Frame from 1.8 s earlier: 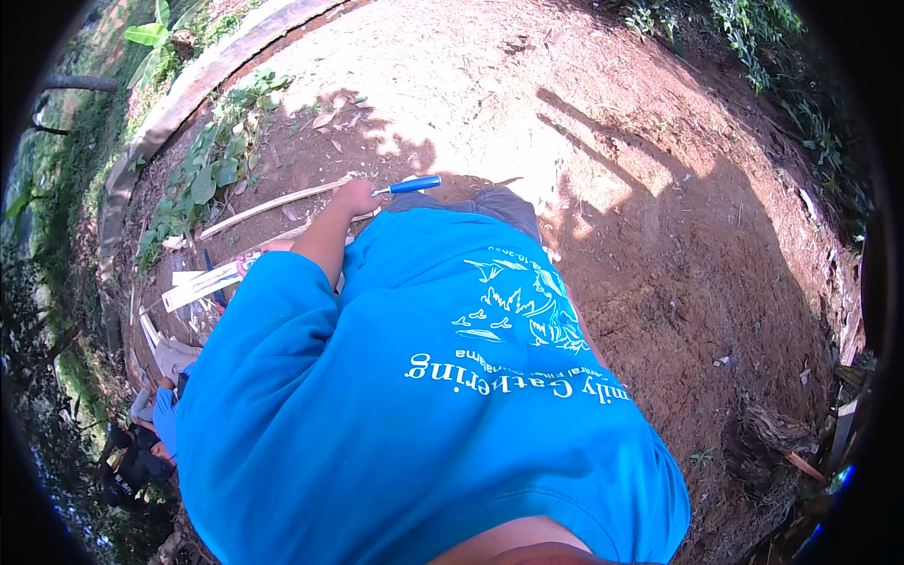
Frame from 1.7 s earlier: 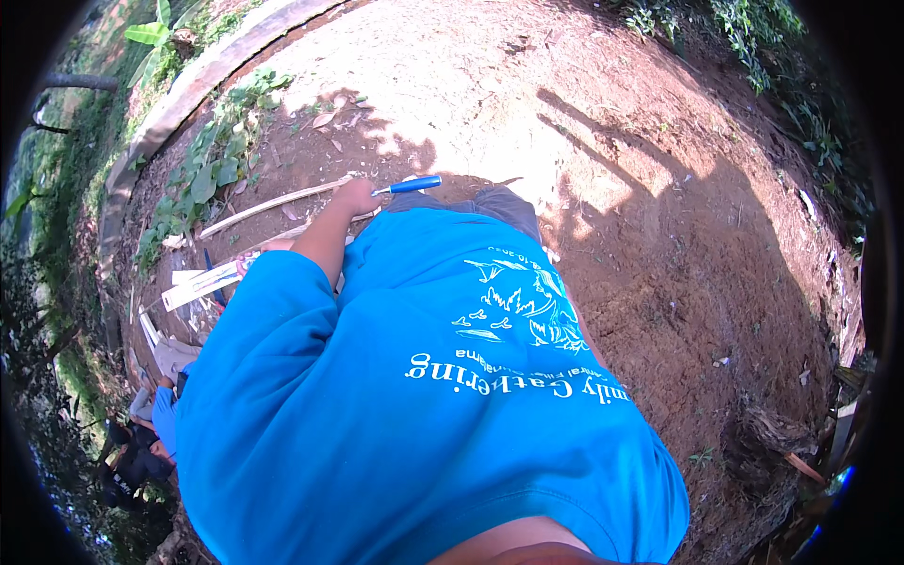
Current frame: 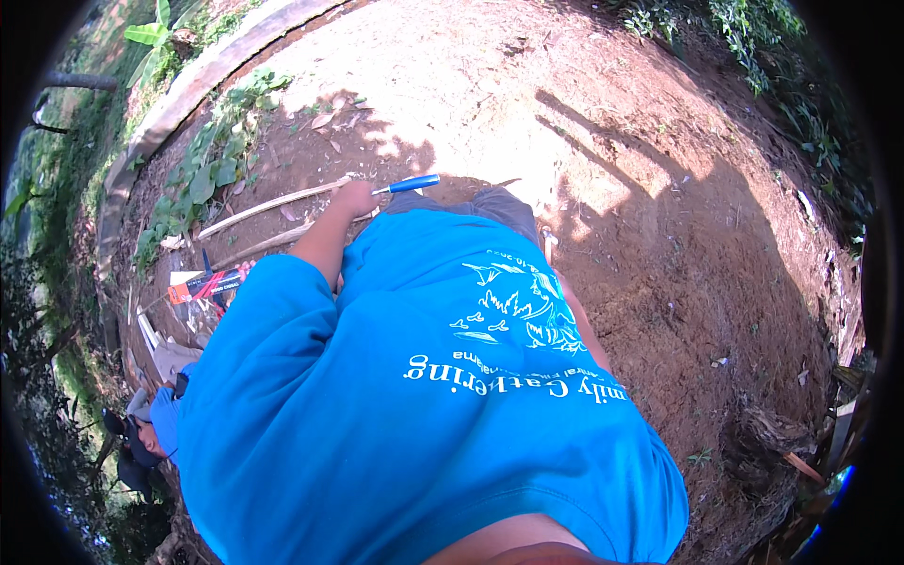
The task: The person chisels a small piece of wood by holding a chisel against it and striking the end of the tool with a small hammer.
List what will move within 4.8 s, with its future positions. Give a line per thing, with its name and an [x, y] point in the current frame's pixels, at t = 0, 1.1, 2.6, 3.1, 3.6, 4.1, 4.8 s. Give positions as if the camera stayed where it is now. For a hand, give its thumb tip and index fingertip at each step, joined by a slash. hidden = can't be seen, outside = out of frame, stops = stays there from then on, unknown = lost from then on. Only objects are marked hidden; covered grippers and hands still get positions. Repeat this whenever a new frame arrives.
blue-handled chisel: [386, 189] hidden [501, 148] [523, 151] [526, 147] [541, 130] [509, 124]
small hammer with wooden handle: hidden [523, 180] [516, 133] [531, 152] [533, 147] [550, 130] [520, 119]
left hand: [386, 198]/[374, 197] [494, 205]/[489, 195] [489, 160]/[491, 138] [129, 319]/[117, 251] [161, 475]/[112, 404] [382, 207]/[417, 167] [439, 268]/[440, 268]
right hand: [535, 269]/[534, 272] [534, 203]/[537, 213] [543, 165]/[551, 170] [558, 171]/[565, 176] [569, 167]/[577, 170] [555, 146]/[562, 147] [521, 137]/[533, 138]

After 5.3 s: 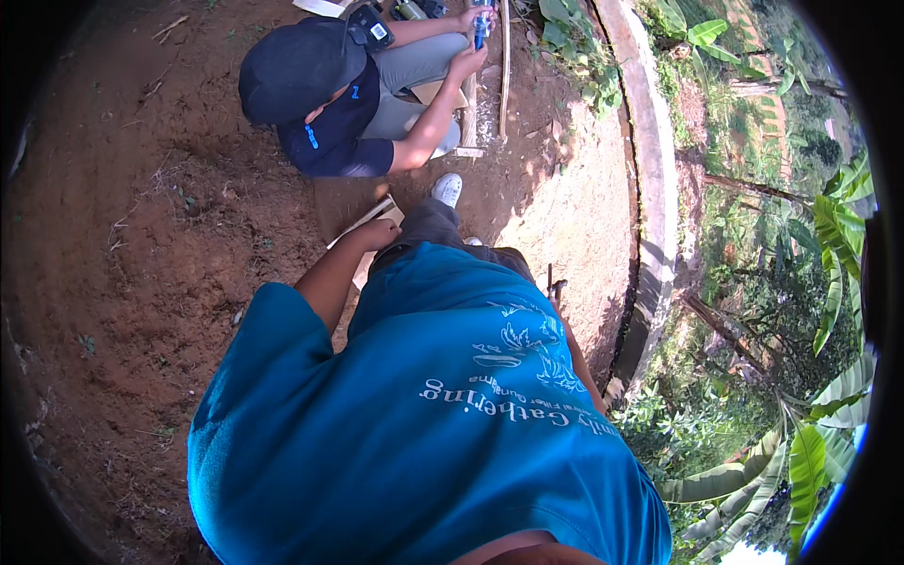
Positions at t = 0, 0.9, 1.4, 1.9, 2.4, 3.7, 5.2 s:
blue-handled chisel: [551, 295] [581, 303] [538, 285] [512, 286] hidden [501, 314] hidden
small hammer with wooden handle: [558, 304] [593, 307] [556, 296] [535, 297] hidden [523, 326] hidden
left hand: [403, 230]/[396, 232] [427, 345]/[425, 339] [405, 378]/[401, 376] [388, 361]/[389, 358] [356, 350]/[348, 359] [361, 413]/[394, 403] [403, 407]/[407, 397]
right hand: [553, 296]/[545, 310] [579, 305]/[582, 318] [536, 291]/[547, 300] [510, 295]/[522, 301] [491, 301]/[501, 308] [501, 322]/[513, 331] [532, 418]/[534, 419]

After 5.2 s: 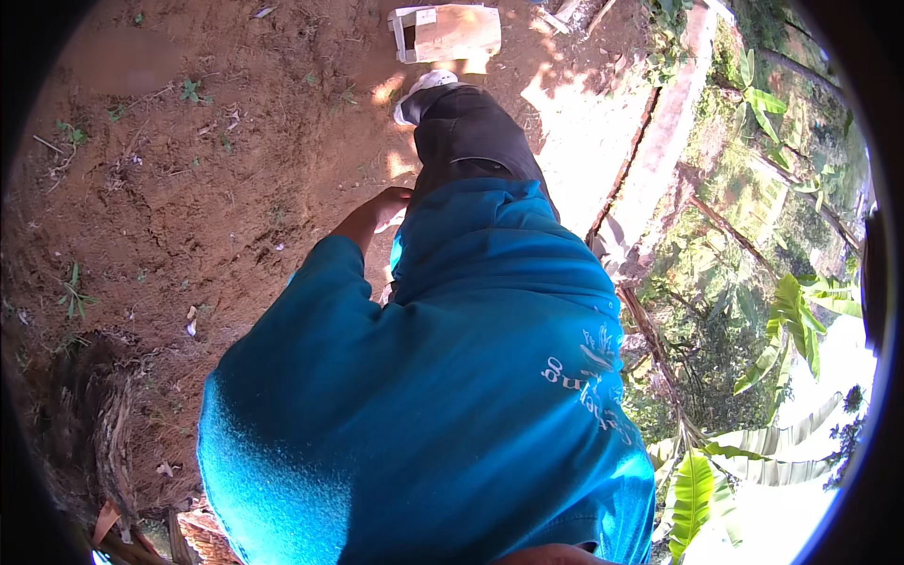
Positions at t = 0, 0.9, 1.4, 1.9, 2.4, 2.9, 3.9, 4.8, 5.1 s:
blue-handled chisel: hidden [567, 228] [568, 171] [576, 155] [566, 165] [553, 180] stops
small hammer with wooden handle: hidden [567, 254] [567, 190] [578, 175] [570, 186] [558, 201] [539, 208] [550, 207] [551, 209]
small wooden box-like stool: [448, 32] [448, 32] [448, 32] [448, 32] [448, 32] [451, 25] [527, 101] [509, 132] [494, 135]
left hand: [417, 204]/[421, 198] [408, 138]/[405, 140] [461, 36]/[462, 14] [502, 10]/outside [551, 20]/[556, 4] [448, 7]/outside [531, 84]/[547, 79] [517, 130]/[525, 132] [503, 131]/[514, 123]
right hand: [586, 260]/[579, 268] [556, 239]/[555, 247] [559, 178]/[557, 187] [571, 166]/[573, 168] [581, 162]/[589, 164] [546, 192]/[553, 197] [543, 192]/[571, 196] [544, 194]/[549, 199] [544, 196]/[550, 201]

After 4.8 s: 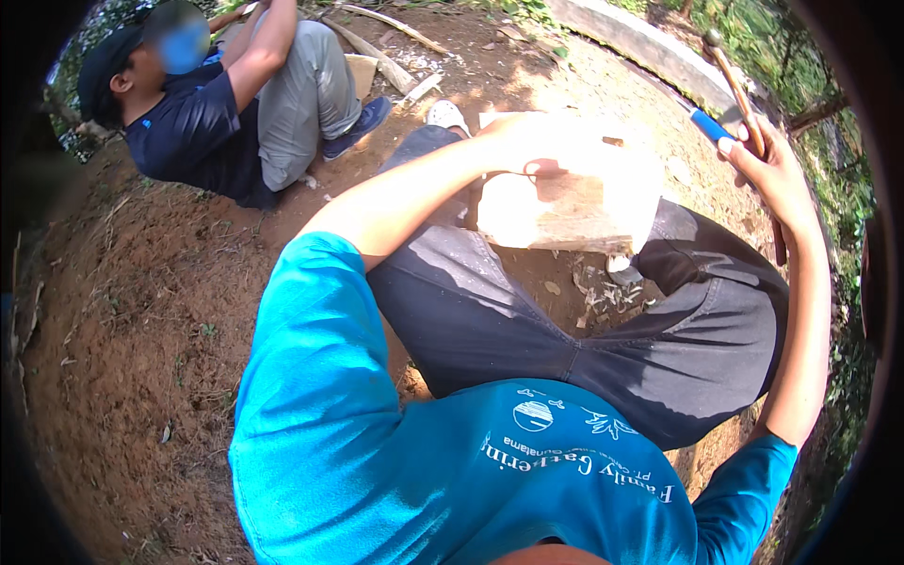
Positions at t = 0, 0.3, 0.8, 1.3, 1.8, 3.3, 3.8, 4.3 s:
blue-handled chisel: [694, 113] [697, 117] [693, 113] [677, 142] [683, 124] [673, 191] [661, 178] [663, 178]
small hammer with wooden handle: [757, 141] [761, 144] [762, 149] [739, 147] [747, 136] [726, 172] [765, 244] [743, 320]
small wooden box-like stool: [569, 184] [574, 218] [570, 209] [561, 216] [565, 196] [544, 199] stops
left hand: [567, 162]/[577, 148] [566, 197]/[559, 168] [554, 193]/[553, 167] [510, 248]/[513, 226] [559, 169]/[549, 158] [682, 207]/[673, 179] [687, 202]/[680, 171] [683, 194]/[675, 178]
right hand: [729, 144]/[737, 139] [731, 149]/[742, 141] [725, 148]/[741, 145] [714, 168]/[724, 148] [718, 154]/[733, 142] [695, 200]/[697, 175] [758, 218]/[746, 218] [763, 298]/[744, 273]

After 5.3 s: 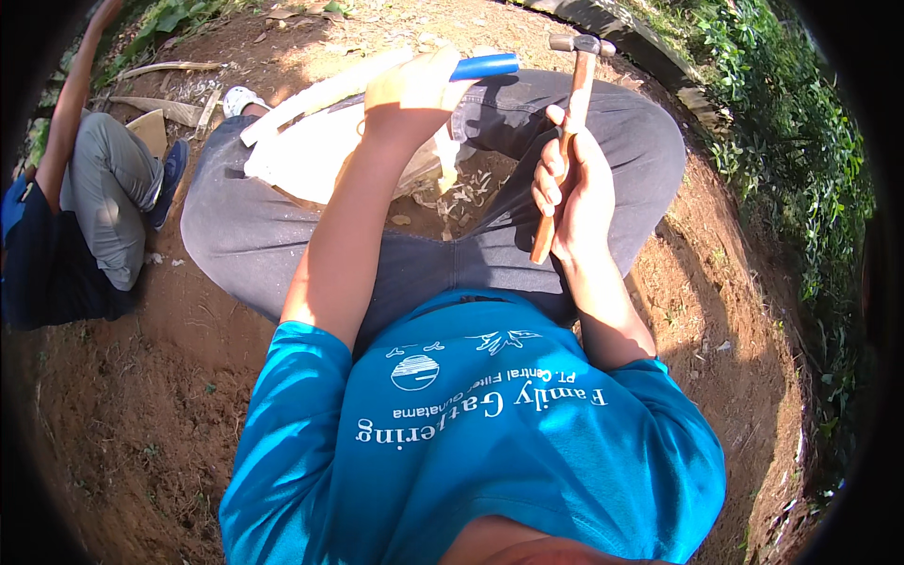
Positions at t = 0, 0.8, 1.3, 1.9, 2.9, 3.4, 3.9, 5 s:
small hammer with wooden handle: [566, 144] [597, 143] [560, 145] [544, 150] [540, 145] [540, 143] [539, 151] [562, 137]
left hand: [471, 79]/[450, 67] [468, 72]/[448, 62] [465, 75]/[444, 64] [469, 78]/[448, 65] [461, 81]/[445, 63] [472, 83]/[451, 65] [457, 96]/[439, 77] [447, 82]/[444, 65]
right hand: [583, 132]/[550, 116] [622, 121]/[593, 103] [575, 124]/[548, 117] [544, 125]/[520, 127] [539, 122]/[518, 122] [546, 121]/[525, 120] [543, 125]/[527, 127] [566, 109]/[550, 112]

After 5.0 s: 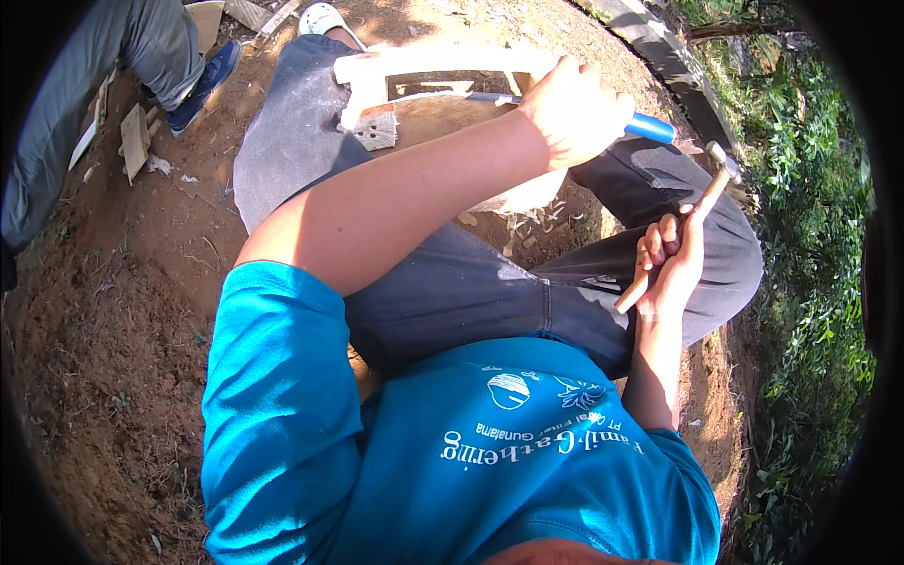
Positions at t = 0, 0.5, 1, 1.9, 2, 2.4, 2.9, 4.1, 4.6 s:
blue-handled chisel: [586, 113] [587, 112] [585, 109] [305, 35] [317, 37] [343, 38] [309, 77] [308, 72] [318, 70]
small hammer with wooden handle: [682, 233] [679, 233] [663, 229] [662, 216] [668, 225] [772, 191] [782, 190] [769, 168] [770, 168]
left hand: [606, 123]/[610, 105] [611, 119]/[606, 102] [609, 114]/[606, 94] [268, 6]/[287, 21] [277, 5]/[292, 13] outside/[314, 2] [239, 19]/[284, 19] [176, 52]/outside [186, 43]/[311, 14]
right hand: [698, 212]/[682, 205] [692, 211]/[672, 206] [672, 206]/[654, 205] [674, 195]/[652, 193] [682, 201]/[661, 197] [775, 171]/[762, 156] [792, 163]/[782, 158] [777, 146]/[770, 132] [777, 145]/[770, 132]

